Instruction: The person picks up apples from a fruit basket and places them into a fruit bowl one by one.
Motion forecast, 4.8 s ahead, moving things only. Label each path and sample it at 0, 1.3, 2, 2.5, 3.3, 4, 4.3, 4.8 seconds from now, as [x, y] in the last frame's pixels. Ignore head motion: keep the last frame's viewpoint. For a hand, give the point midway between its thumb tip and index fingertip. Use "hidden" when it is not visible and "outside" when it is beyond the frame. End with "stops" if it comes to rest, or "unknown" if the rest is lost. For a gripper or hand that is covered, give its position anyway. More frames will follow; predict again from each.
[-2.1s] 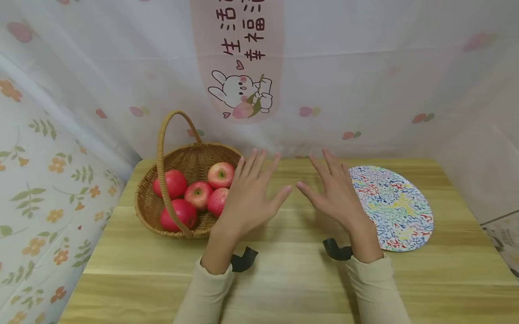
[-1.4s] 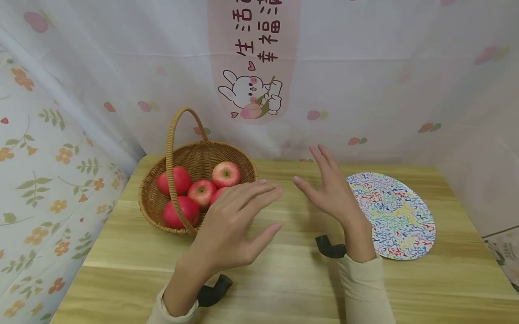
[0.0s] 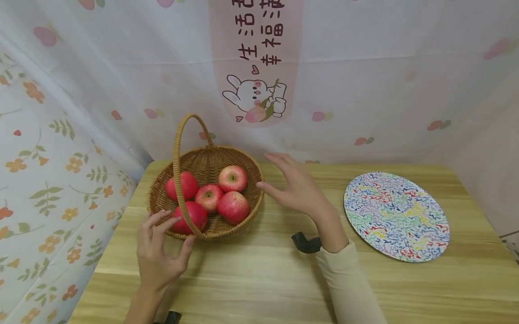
red apple: [234, 207] [234, 207] [234, 207] [226, 209] [225, 209] [224, 201] [226, 195] [242, 182]
left hand: [185, 227] [184, 237] stops
right hand: [264, 171] [223, 199] [221, 202] [226, 218] [225, 213] [223, 201] [228, 199] [242, 186]

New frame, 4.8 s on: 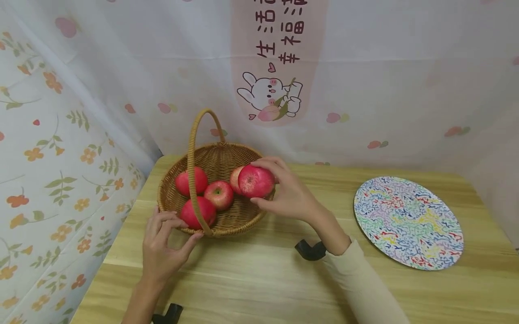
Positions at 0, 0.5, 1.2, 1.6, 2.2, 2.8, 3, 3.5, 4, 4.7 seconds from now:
red apple: [255, 181] [272, 177] [288, 173] [302, 174] [319, 172] [349, 169] [356, 169] [373, 171] [381, 173] [399, 180]
left hand: [194, 233] [194, 230] [196, 220] stops
right hand: [254, 185] [271, 179] [289, 176] [303, 175] [323, 173] [355, 168] [362, 167] [379, 168] [388, 170] [408, 176]

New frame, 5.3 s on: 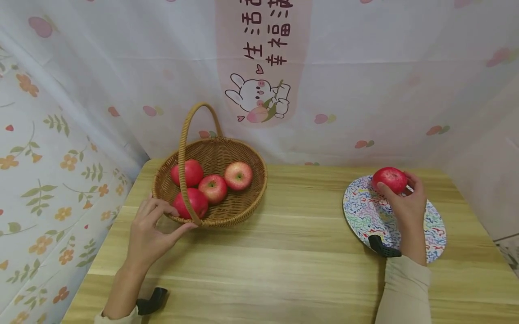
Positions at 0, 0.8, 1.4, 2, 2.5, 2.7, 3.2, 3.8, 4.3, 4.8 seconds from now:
right hand: [398, 177] [394, 176] [395, 177] [395, 177] [396, 176] [397, 176] [402, 174] [400, 165] [379, 162] [352, 159]

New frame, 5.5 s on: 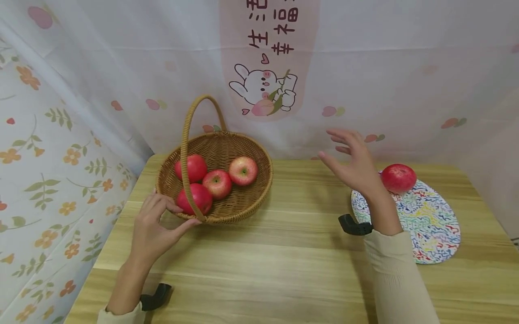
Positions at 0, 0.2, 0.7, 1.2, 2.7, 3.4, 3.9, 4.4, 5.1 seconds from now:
right hand: [326, 145] [320, 140] [299, 135] [273, 136] [226, 159] [234, 168] [234, 172] [237, 174] [233, 179]

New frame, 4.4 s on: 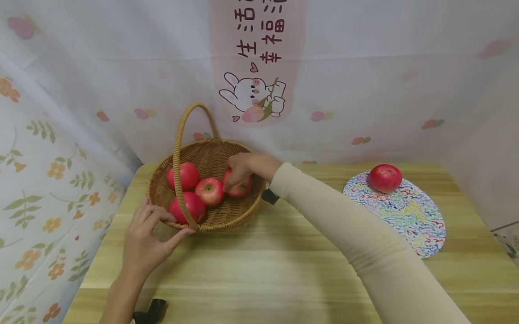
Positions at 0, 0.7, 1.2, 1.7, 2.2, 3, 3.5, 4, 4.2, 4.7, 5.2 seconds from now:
red apple: [238, 184] [235, 185] [232, 181] [226, 175] [228, 171] [265, 159] [293, 165] [313, 171] [319, 170] [335, 169] [365, 169]
right hand: [230, 181] [225, 185] [233, 183] [223, 179] [227, 175] [261, 160] [292, 162] [314, 168] [321, 167] [338, 166] [367, 164]

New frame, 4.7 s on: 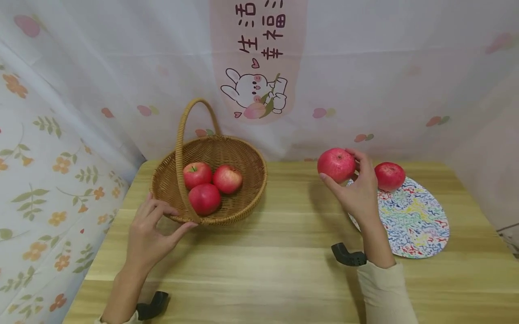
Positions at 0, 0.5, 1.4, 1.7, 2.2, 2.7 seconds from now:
red apple: [336, 166] [367, 166] [413, 173] [425, 178] [430, 187] [428, 191]
right hand: [340, 163] [369, 162] [418, 167] [430, 175] [434, 183] [435, 185]

